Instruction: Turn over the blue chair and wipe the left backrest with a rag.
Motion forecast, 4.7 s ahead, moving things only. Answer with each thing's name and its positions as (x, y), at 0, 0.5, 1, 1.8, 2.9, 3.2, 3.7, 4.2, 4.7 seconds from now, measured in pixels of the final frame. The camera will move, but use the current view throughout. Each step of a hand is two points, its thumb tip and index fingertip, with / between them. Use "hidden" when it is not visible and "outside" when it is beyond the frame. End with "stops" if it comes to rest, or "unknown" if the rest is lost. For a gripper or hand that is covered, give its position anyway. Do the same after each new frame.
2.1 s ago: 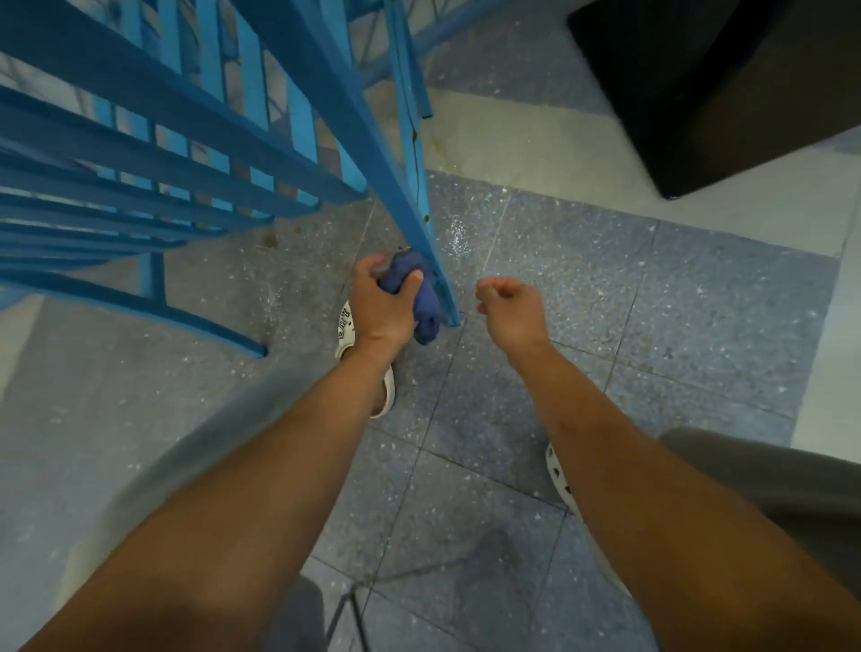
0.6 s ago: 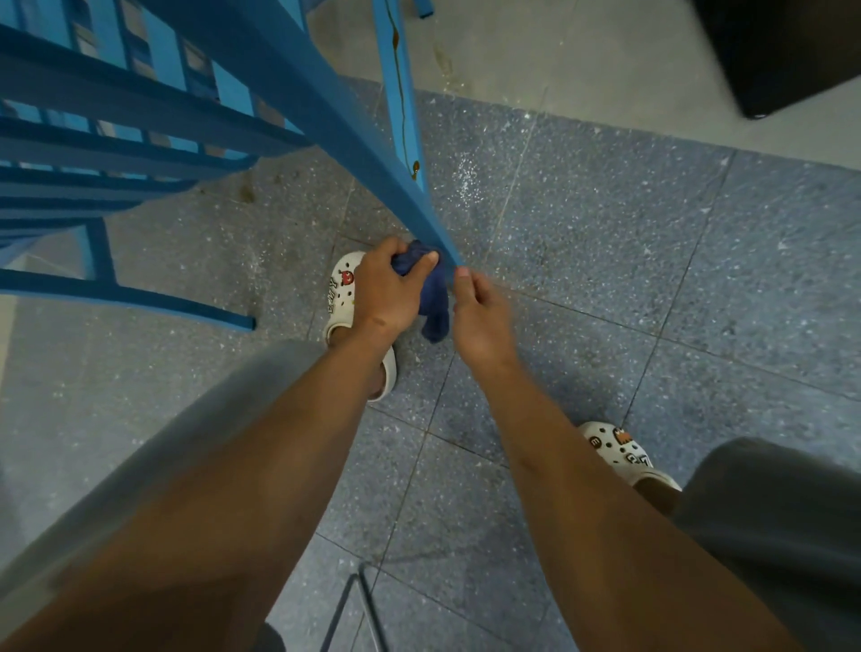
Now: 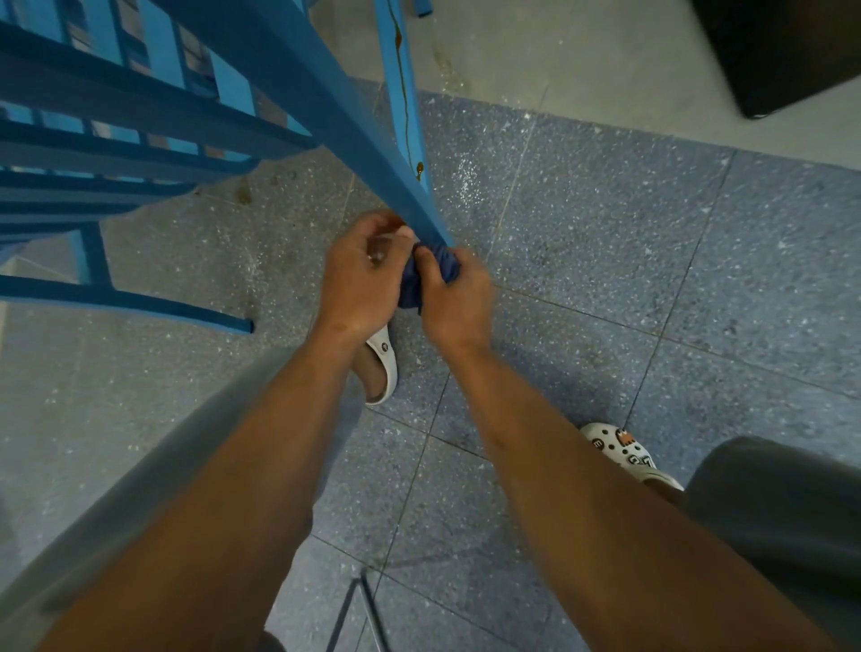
dark blue rag: (425, 273) (437, 279) (439, 285) (456, 327) (447, 292) (446, 295) (453, 299) stops
left hand: (406, 228)/(408, 224) (416, 227)/(418, 230) (417, 233)/(419, 233) (430, 252)/(431, 252) (434, 256)/(432, 258) (443, 257)/(436, 252) (454, 264)/(442, 262) (454, 267)/(445, 266) (449, 267)/(444, 270)
right hand: (426, 248)/(426, 264) (440, 254)/(449, 267) (450, 264)/(454, 276) (463, 309)/(467, 318) (459, 277)/(461, 286) (457, 282)/(459, 289) (459, 288)/(463, 292) (468, 286)/(469, 293) (471, 297)/(470, 301)

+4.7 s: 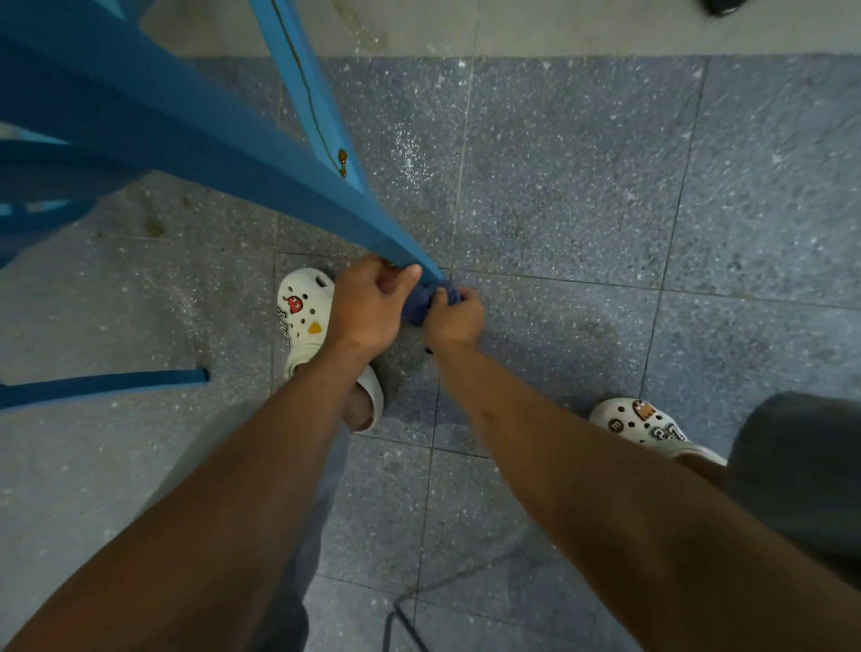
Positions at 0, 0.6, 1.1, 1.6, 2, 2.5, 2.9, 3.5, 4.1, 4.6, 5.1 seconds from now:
blue slatted metal chair: (108, 121) (108, 121) (108, 121) (108, 121) (108, 121) outside outside outside outside hidden hidden
dark blue rag: (429, 300) (400, 258) (229, 206) hidden hidden hidden hidden hidden hidden hidden hidden
left hand: (412, 266)/(406, 269) (334, 251)/(349, 230) outside unknown
right hand: (445, 290)/(444, 295) (396, 243)/(411, 245) (160, 167)/(196, 173) unknown

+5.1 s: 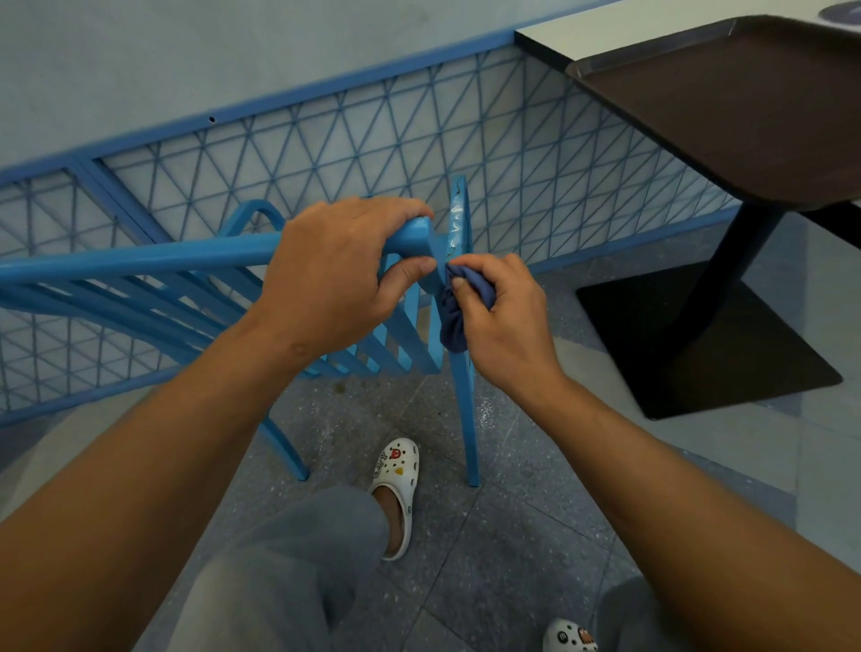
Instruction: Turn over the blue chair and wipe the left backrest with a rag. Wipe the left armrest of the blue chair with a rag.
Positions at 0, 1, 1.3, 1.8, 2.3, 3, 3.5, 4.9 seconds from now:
blue slatted metal chair: (323, 363) (319, 368) (255, 328) (255, 328) (339, 300) (286, 331) (253, 329) (239, 350)
dark blue rag: (461, 301) (493, 302) (517, 326) (471, 331) (483, 343) (418, 388) (447, 321) (442, 341)
left hand: (432, 255)/(421, 208) (432, 259)/(423, 201) (419, 292)/(403, 231) (451, 332)/(433, 317) (459, 290)/(435, 275) (370, 345)/(356, 330) (369, 344)/(356, 335) (327, 396)/(315, 374)
right hand: (459, 277)/(452, 261) (491, 278)/(482, 271) (516, 298)/(505, 292) (469, 307)/(461, 300) (466, 318)/(457, 312) (399, 371)/(397, 359) (446, 293)/(435, 305) (441, 321)/(428, 321)

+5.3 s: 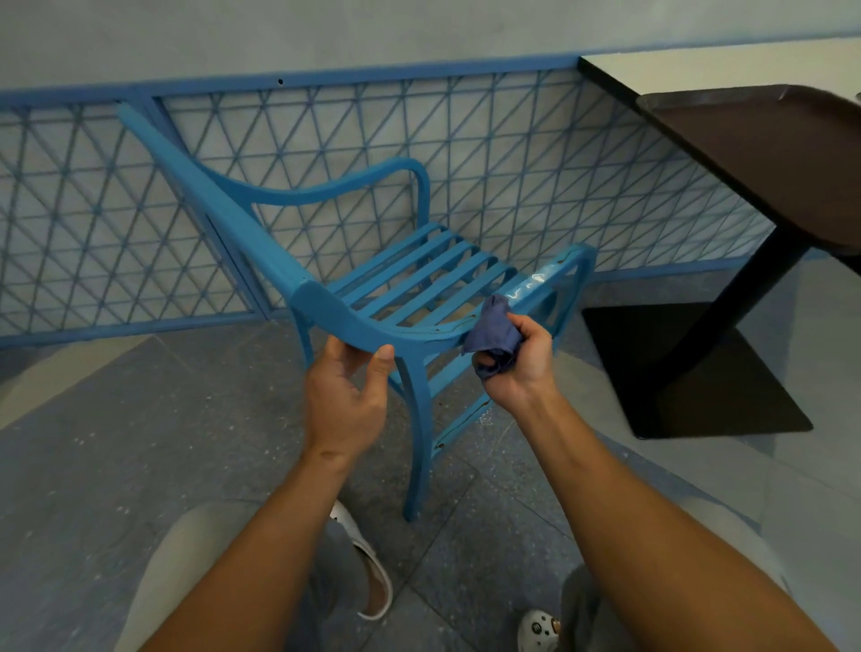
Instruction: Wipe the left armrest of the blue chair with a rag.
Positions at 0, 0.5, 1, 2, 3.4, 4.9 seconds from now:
blue slatted metal chair: (377, 296) (383, 297) (363, 286) (333, 244) (311, 237) (313, 235)
dark blue rag: (494, 336) (474, 350) (439, 339) (290, 299) (241, 273) (181, 226)
left hand: (387, 346)/(377, 325) (334, 323)/(332, 308) (285, 291)/(271, 279) (262, 273)/(273, 304) (154, 208)/(151, 182) (120, 227)/(150, 191)
right hand: (499, 321)/(502, 327) (483, 332)/(483, 339) (450, 323)/(442, 327) (301, 286)/(289, 263) (223, 256)/(220, 235) (160, 215)/(150, 185)

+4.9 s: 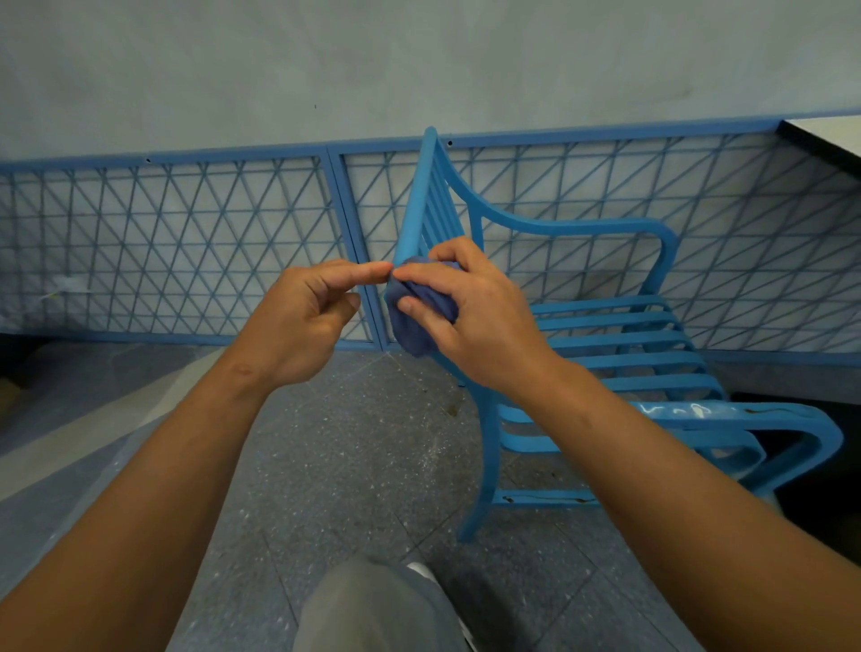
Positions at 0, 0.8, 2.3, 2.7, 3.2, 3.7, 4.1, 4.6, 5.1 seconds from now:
blue slatted metal chair: (545, 329) (543, 337) (564, 347) (547, 353) (538, 349) (536, 350) (533, 349) (552, 354) (558, 352)
dark blue rag: (417, 307) (490, 394) (495, 398) (560, 421) (546, 423) (552, 422) (568, 427) (616, 480) (565, 422)
left hand: (358, 298)/(391, 269) (396, 305)/(398, 261) (410, 312)/(399, 266) (459, 376)/(443, 341) (473, 385)/(475, 371) (479, 387)/(482, 371) (479, 387)/(482, 374) (495, 405)/(487, 410) (521, 392)/(535, 380)
right hand: (404, 296)/(397, 266) (481, 382)/(479, 353) (483, 385)/(480, 367) (547, 398)/(539, 382) (536, 393)/(526, 387) (542, 394)/(531, 389) (558, 405)/(550, 396) (602, 465)/(601, 432) (561, 401)/(560, 392)

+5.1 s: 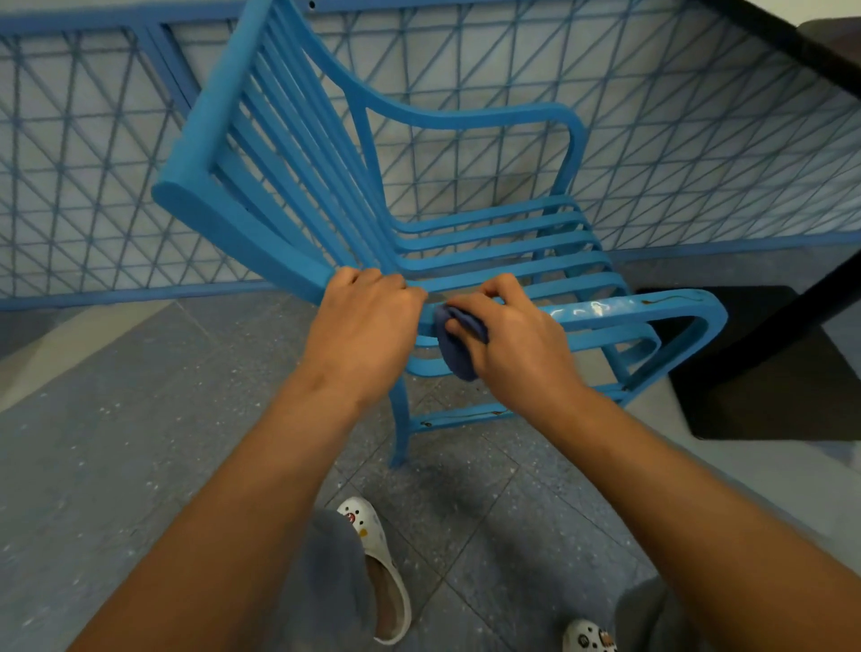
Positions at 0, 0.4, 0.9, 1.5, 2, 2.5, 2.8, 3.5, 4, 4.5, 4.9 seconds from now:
dark blue rag: (457, 340) (460, 336) (452, 336) (462, 343) (462, 342) (461, 412) (405, 388) (399, 397) (395, 398) (432, 375) (432, 347)
left hand: (406, 313)/(421, 296) (404, 312)/(417, 294) (406, 306)/(421, 299) (399, 317)/(390, 301) (398, 317)/(392, 299) (381, 375)/(375, 377) (378, 349)/(369, 338) (367, 339)/(366, 369) (369, 339)/(366, 371) (365, 332)/(370, 361) (343, 323)/(375, 345)
right hand: (450, 317)/(450, 307) (455, 313)/(454, 304) (443, 321)/(443, 307) (446, 344)/(464, 324) (452, 340)/(468, 324) (463, 395)/(469, 384) (406, 369)/(408, 354) (408, 379)/(402, 363) (403, 378)/(403, 358) (439, 359)/(452, 347) (435, 333)/(451, 327)

